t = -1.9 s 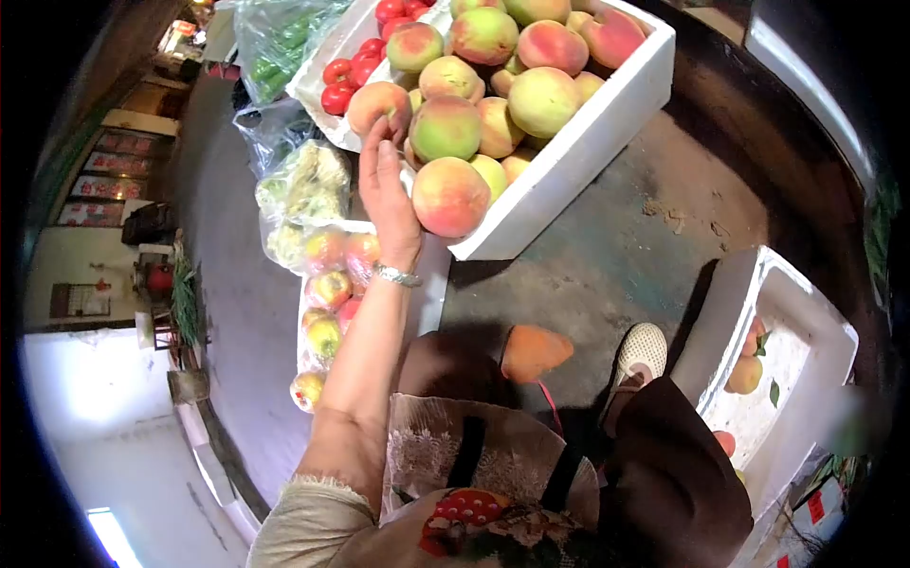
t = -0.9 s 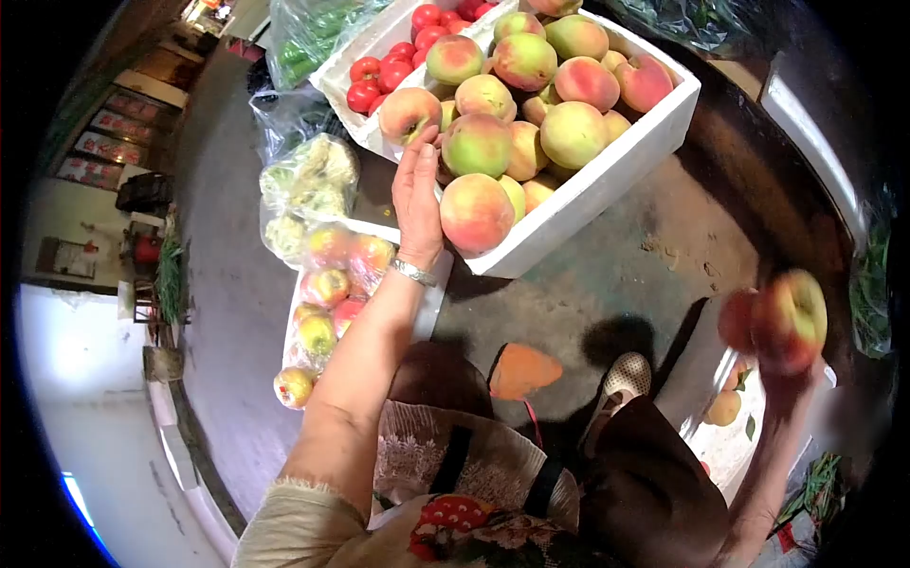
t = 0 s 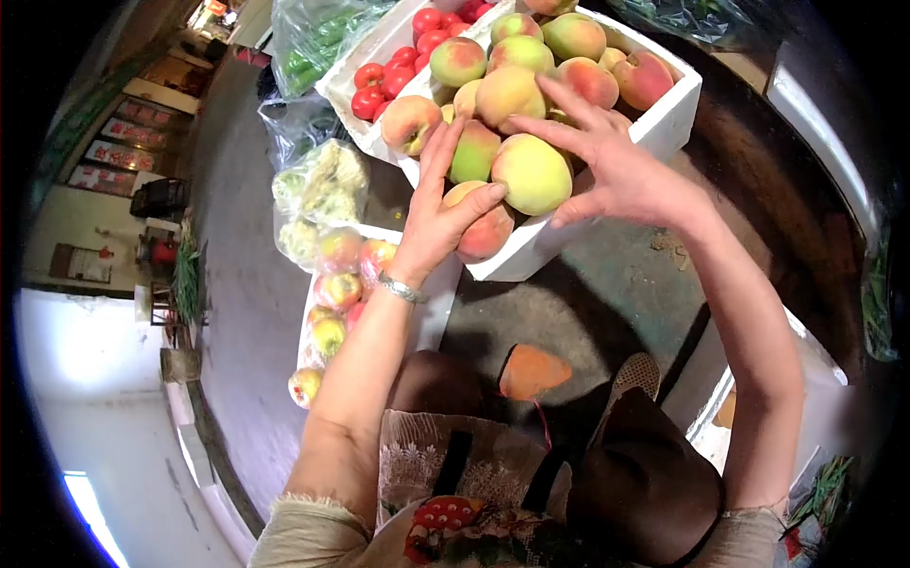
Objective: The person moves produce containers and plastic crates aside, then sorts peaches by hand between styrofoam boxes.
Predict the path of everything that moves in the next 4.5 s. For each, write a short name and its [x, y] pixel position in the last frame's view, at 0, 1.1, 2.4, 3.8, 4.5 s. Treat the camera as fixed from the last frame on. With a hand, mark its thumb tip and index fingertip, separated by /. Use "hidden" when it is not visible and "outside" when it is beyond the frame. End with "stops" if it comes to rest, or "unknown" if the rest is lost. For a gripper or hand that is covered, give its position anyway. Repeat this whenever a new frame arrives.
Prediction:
red peach: hidden hidden [644, 32] [617, 36] [617, 36]
left hand: [504, 195]/[465, 122] [569, 414]/[575, 408] [432, 163]/[419, 126] [423, 207]/[397, 173] [413, 212]/[401, 183]
right hand: [563, 214]/[516, 119] [725, 463]/[734, 461] [635, 24]/outside [688, 500]/[696, 492] [722, 503]/[709, 507]

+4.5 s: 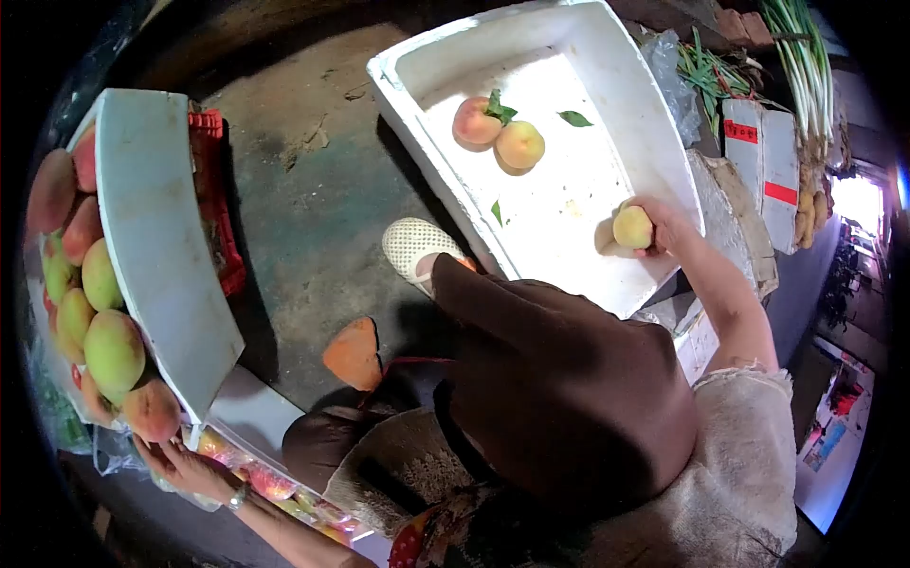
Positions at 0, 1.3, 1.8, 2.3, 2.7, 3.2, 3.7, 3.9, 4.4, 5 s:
green peach with red blush: [633, 227] [60, 212] hidden hidden hidden hidden hidden hidden hidden hidden
yellow peach with pink blush: hidden [121, 234] [84, 258] [58, 350] [71, 378] stops
yellow-orange peach: [519, 145] [519, 145] [519, 145] [519, 145] [519, 145] [519, 145] [516, 133] [536, 140] [515, 168] [501, 223]
pink peach with leafy stem: [476, 122] [476, 122] [476, 122] [476, 122] [476, 122] [476, 122] [476, 122] [476, 122] [488, 128] [404, 182]
left hand: [156, 436]/[138, 430] [146, 396]/[116, 389] [147, 398]/[119, 392] [141, 395]/[109, 402] [136, 398]/[105, 419] [119, 399]/[91, 403] [111, 402]/[90, 393] [106, 402]/[96, 389] [197, 449]/[179, 447] [367, 296]/[301, 224]

